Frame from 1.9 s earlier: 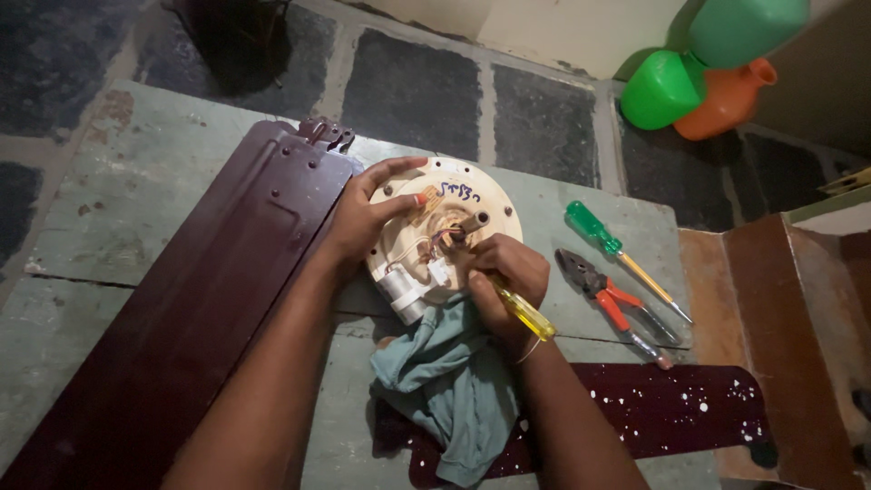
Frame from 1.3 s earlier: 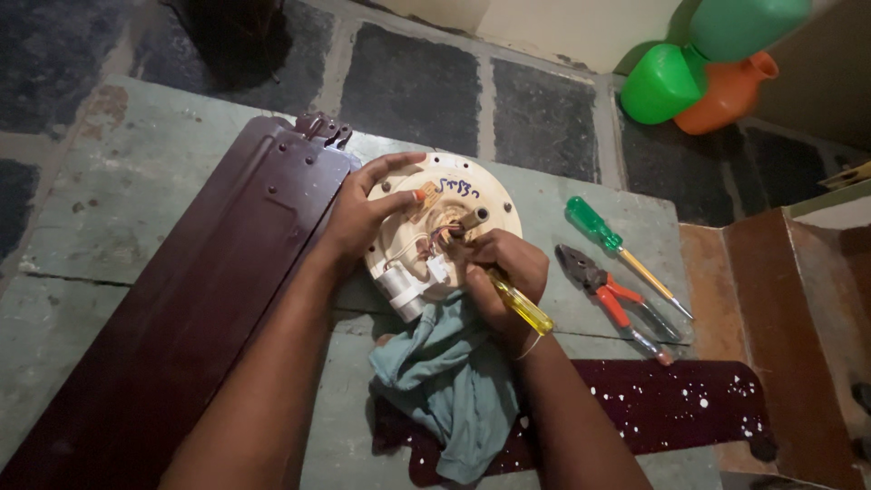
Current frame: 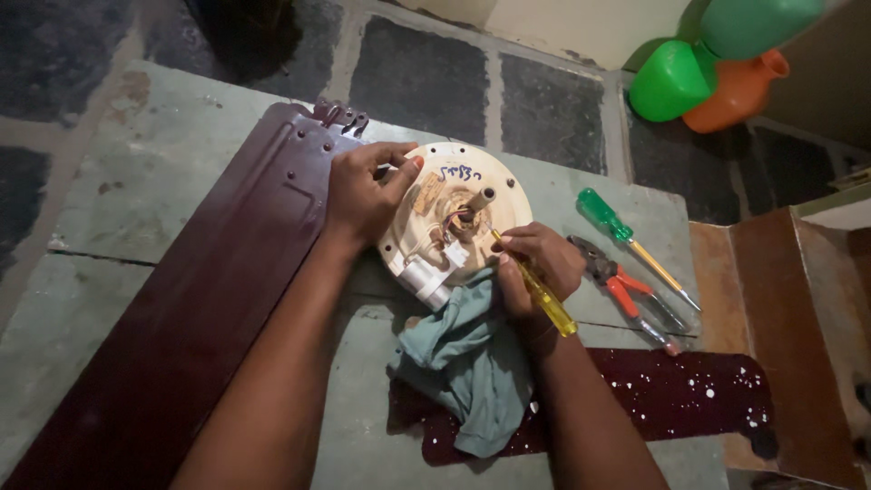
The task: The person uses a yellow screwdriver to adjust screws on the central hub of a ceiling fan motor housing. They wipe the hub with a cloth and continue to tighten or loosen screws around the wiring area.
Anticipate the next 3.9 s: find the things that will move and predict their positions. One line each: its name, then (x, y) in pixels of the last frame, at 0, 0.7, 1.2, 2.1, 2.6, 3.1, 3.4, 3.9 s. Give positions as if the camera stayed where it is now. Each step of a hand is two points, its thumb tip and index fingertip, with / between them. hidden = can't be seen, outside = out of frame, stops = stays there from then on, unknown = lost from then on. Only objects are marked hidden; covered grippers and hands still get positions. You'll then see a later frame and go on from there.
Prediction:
yellow screwdriver: (542, 293) (528, 319) (554, 260) (543, 275) (538, 275) (537, 271) (528, 272) (540, 276)
left hand: (417, 159)/(411, 146) (404, 150)/(395, 159) (427, 172)/(426, 148) (422, 172)/(425, 152) stops
right hand: (505, 254)/(510, 241) (485, 268)/(472, 254) (520, 229)/(506, 233) (502, 258)/(502, 248) (498, 252)/(501, 249) (495, 251)/(499, 250) (482, 254)/(489, 250) (499, 251)/(507, 249)

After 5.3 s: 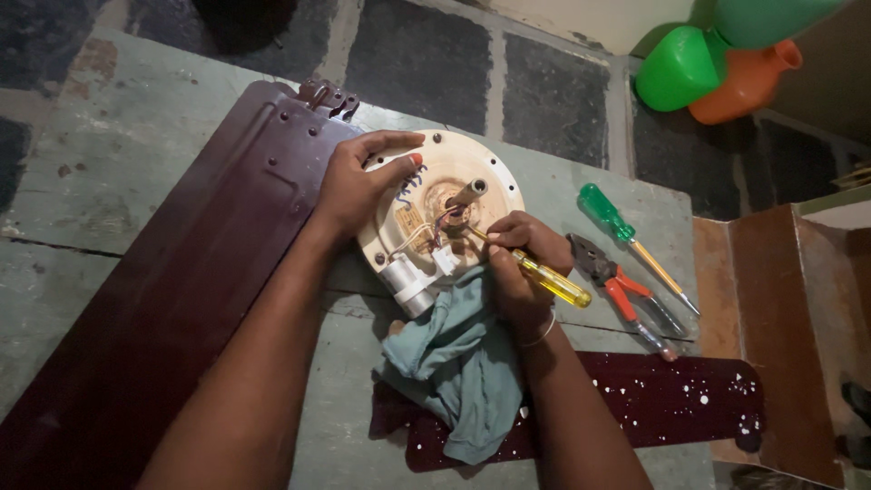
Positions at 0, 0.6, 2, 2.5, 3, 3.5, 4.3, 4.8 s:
yellow screwdriver: (539, 272) (533, 274) (529, 280) (519, 278) (519, 284) stops
right hand: (497, 247)/(502, 246) (488, 247)/(498, 247) (487, 249)/(497, 248) (471, 253)/(479, 247) (474, 254)/(484, 251) (462, 258)/(488, 253) (476, 245)/(489, 247) (469, 252)/(490, 249)

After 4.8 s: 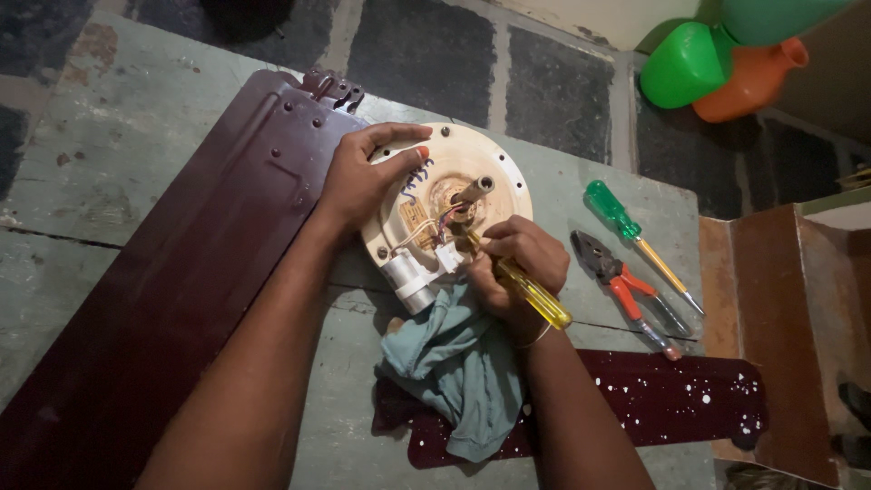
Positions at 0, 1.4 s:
yellow screwdriver: (525, 284) (513, 297)
right hand: (474, 250)/(495, 247) (468, 264)/(480, 260)

